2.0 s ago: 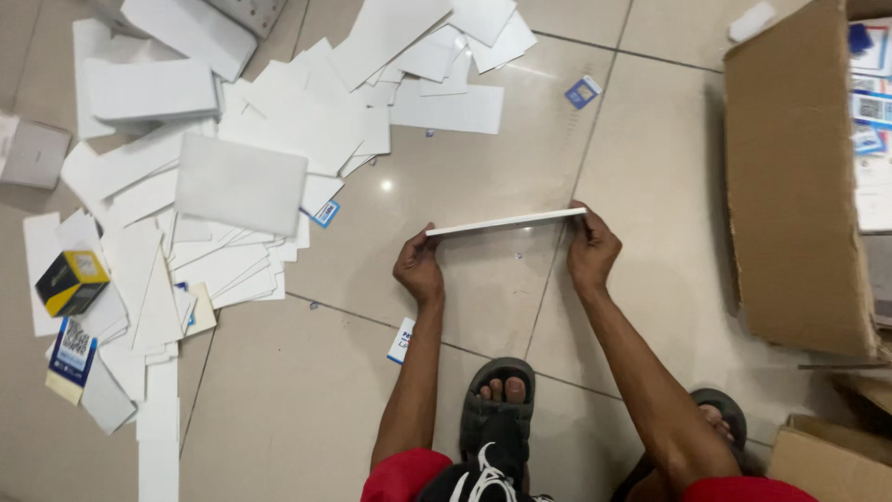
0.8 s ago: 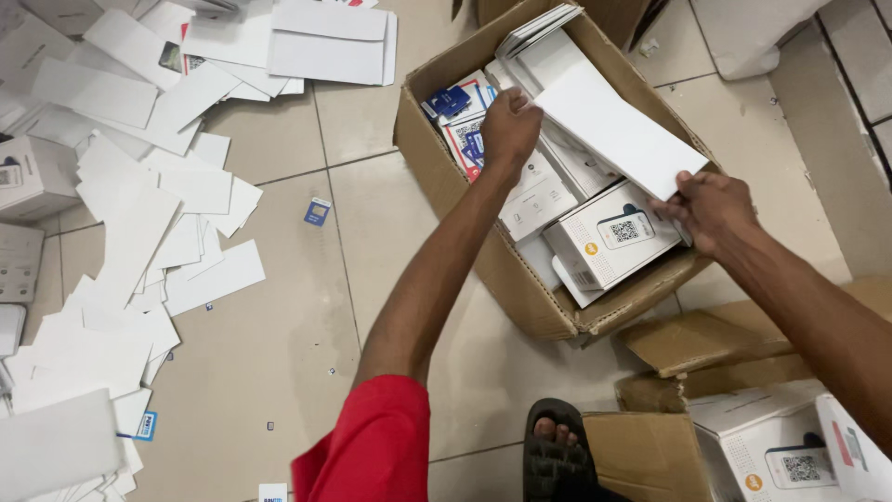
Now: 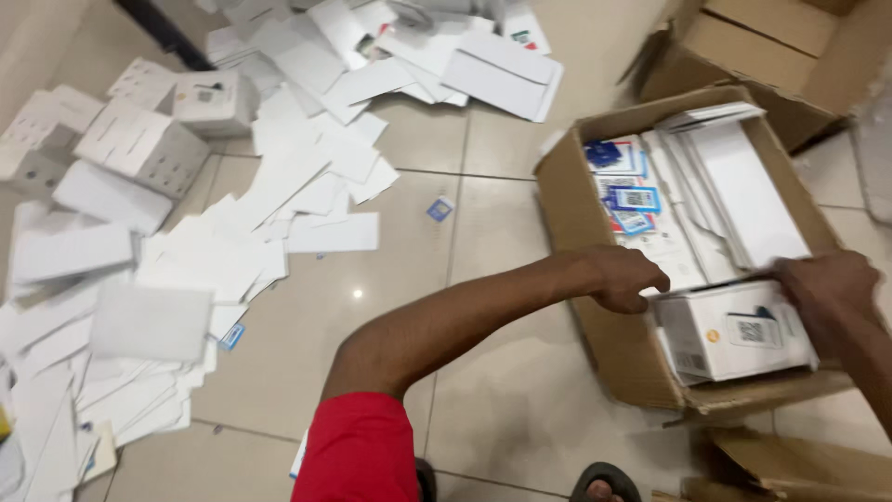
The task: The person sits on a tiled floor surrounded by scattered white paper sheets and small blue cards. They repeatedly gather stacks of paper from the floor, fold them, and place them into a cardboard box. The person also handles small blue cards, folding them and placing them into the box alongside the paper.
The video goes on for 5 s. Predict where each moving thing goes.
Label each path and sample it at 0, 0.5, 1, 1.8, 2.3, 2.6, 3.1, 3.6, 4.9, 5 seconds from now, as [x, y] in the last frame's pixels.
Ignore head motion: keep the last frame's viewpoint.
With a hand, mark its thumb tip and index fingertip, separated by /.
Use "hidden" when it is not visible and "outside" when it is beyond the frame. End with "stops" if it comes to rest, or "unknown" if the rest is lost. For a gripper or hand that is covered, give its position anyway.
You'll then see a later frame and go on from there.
white foam sheet: [151, 322] [151, 322] [163, 324] [253, 225] [259, 222] [281, 230] [365, 300] [242, 357] [287, 310] [287, 310]
left hand: [638, 307]/[661, 291] [329, 338]/[319, 309] [183, 338]/[136, 343] [287, 248]/[247, 227] [283, 246]/[238, 226] [282, 249]/[244, 226] [357, 312]/[320, 279] [253, 356]/[209, 358] [412, 363]/[394, 337] [400, 359]/[379, 336]
right hand: [767, 274]/[764, 272] [621, 234]/[626, 237] [514, 268]/[521, 267] [311, 203]/[302, 155] [294, 195]/[306, 163] [307, 224]/[313, 189] [391, 293]/[402, 256] [465, 315]/[487, 286] [433, 344]/[445, 334] [436, 342]/[446, 331]

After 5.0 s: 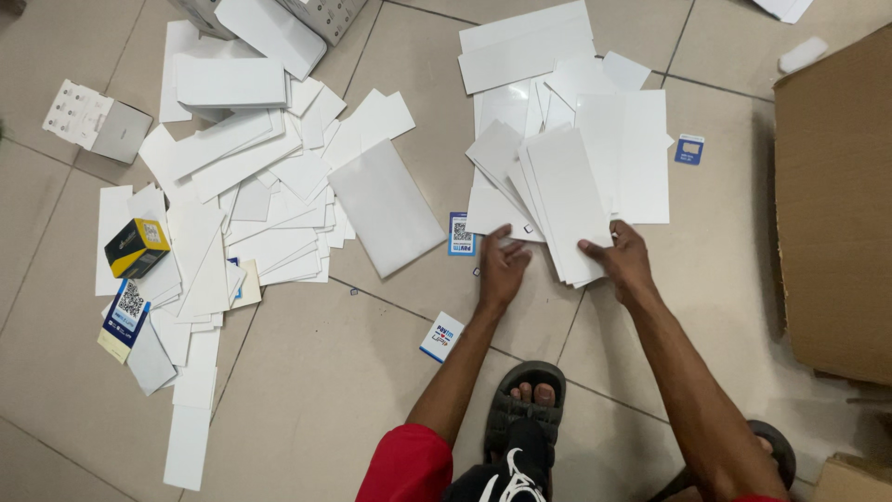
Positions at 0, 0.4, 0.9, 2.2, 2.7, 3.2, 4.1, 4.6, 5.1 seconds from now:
stack of white paper strips: [564, 206] [564, 212] [556, 245] outside outside outside outside stops
stack of white paper strips: hidden hidden hidden hidden hidden hidden [562, 166] [571, 165] [563, 135]
left hand: [528, 253]/[505, 225] [496, 235]/[460, 202] [508, 252]/[488, 207] [809, 159]/[815, 131] outside outside [525, 217]/[519, 175] [547, 216]/[524, 177] [565, 213]/[559, 155]
right hand: [580, 243]/[591, 233] [597, 250]/[622, 223] [615, 267]/[616, 252] outside outside outside [867, 247]/[884, 185] [580, 194]/[632, 167] [588, 176]/[619, 173]

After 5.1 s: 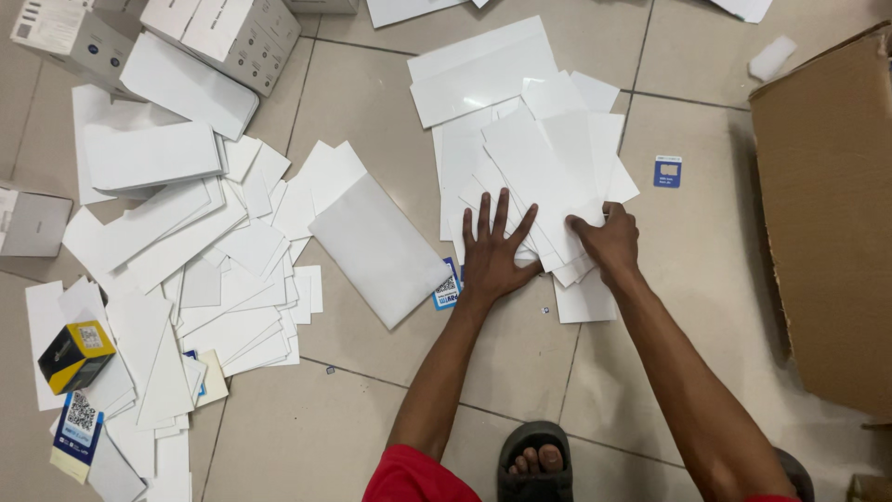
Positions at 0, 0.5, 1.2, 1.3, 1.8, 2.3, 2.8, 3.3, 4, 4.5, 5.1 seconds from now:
stack of white paper strips: [537, 192] [538, 168] [552, 278] [549, 298] [546, 306] [555, 321] [561, 314] [610, 251] outside outside outside
left hand: [548, 265]/[534, 205] [546, 249]/[521, 179] [515, 312]/[443, 271] [510, 313]/[438, 274] [502, 308]/[443, 265] [493, 308]/[463, 275] [477, 321]/[475, 297] [517, 265]/[508, 237] outside outside outside
right hand: [567, 224]/[600, 213] [556, 227]/[594, 195] [635, 296]/[639, 281] [631, 302]/[632, 291] [627, 325]/[628, 304] [627, 334]/[624, 320] [631, 322]/[627, 303] [707, 251]/[716, 231] outside outside outside

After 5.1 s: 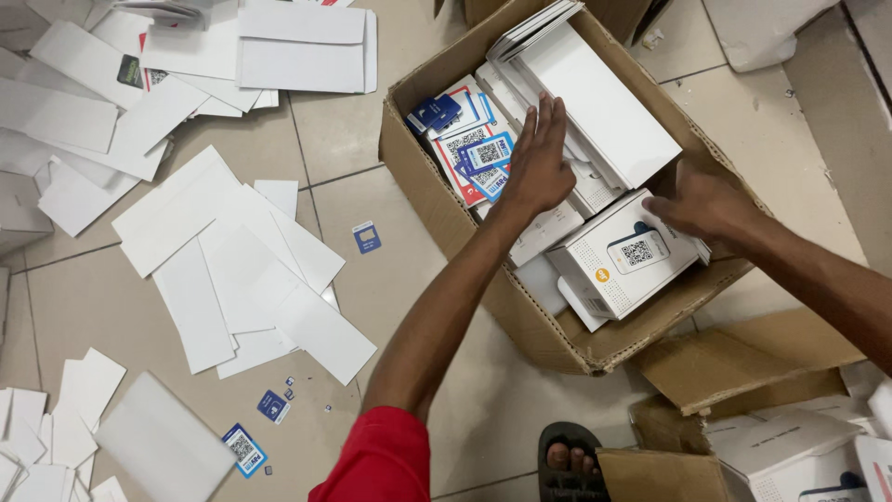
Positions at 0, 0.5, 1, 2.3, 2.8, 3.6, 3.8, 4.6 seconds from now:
stack of white paper strips: hidden hidden [308, 305] [291, 309] [253, 295] [306, 360] [314, 369] [374, 348]
left hand: [557, 168]/[557, 97] [300, 233]/[318, 201] [221, 401]/[207, 377] [279, 343]/[260, 321] [275, 353]/[238, 329] [267, 394]/[215, 384] [281, 404]/[238, 390] [339, 383]/[321, 363]
right hand: [643, 208]/[681, 191] [600, 281]/[643, 198] unknown

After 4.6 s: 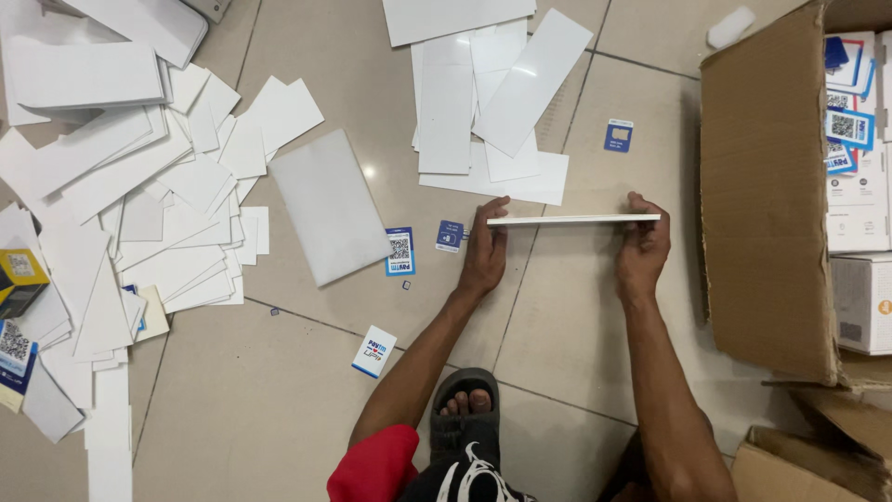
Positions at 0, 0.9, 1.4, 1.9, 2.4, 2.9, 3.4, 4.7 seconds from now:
stack of white paper strips: [573, 219] [768, 148] outside outside [876, 99] [876, 84] [877, 96] [877, 96]
stack of white paper strips: [491, 105] [491, 105] [491, 105] [491, 105] [491, 105] [491, 105] [491, 105] [498, 74]
left hand: [503, 232]/[503, 203] [637, 140]/[634, 103] outside/[888, 133] [874, 105]/outside [858, 85]/[817, 53] [880, 78]/[832, 43] [811, 62]/[834, 29] [461, 122]/[443, 67]
right hand: [623, 224]/[636, 199] outside outside outside outside outside outside [485, 116]/[511, 89]

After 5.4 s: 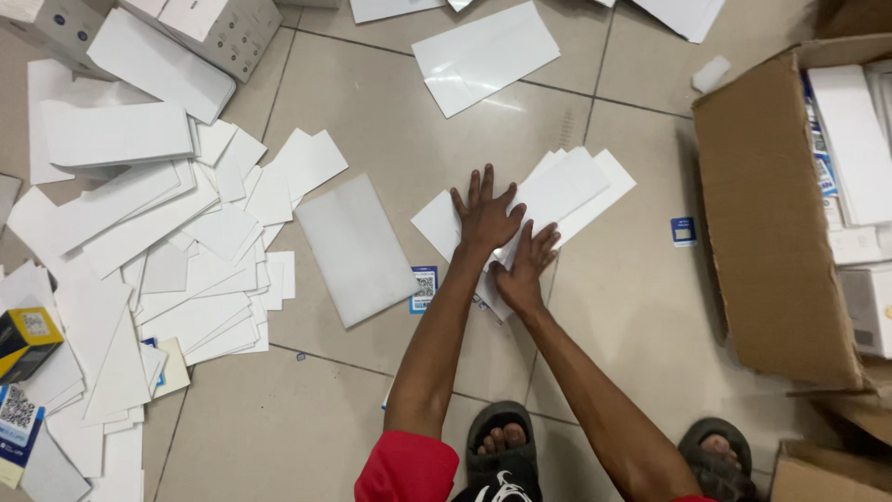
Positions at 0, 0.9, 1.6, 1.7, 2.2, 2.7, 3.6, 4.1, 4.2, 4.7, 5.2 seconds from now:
stack of white paper strips: [557, 198] [557, 196] [570, 201] [575, 205] [570, 249] [567, 225] [581, 206] [614, 200] [641, 184] [876, 203] outside
left hand: [521, 213]/[513, 182] [536, 233]/[538, 181] [549, 218]/[559, 187] [552, 219]/[568, 193] [511, 243]/[518, 228] [477, 225]/[484, 196] [490, 221]/[496, 172] [508, 203]/[527, 170] [525, 184]/[546, 151] [721, 113]/[749, 87] [838, 66]/[828, 40]
right hand: [496, 258]/[537, 216] [569, 250]/[570, 229] [566, 244]/[564, 229] [570, 245]/[567, 232] [619, 258]/[629, 240] [625, 248]/[624, 237] [635, 240]/[650, 202] [683, 220]/[684, 225] [719, 210]/[715, 210] outside outside

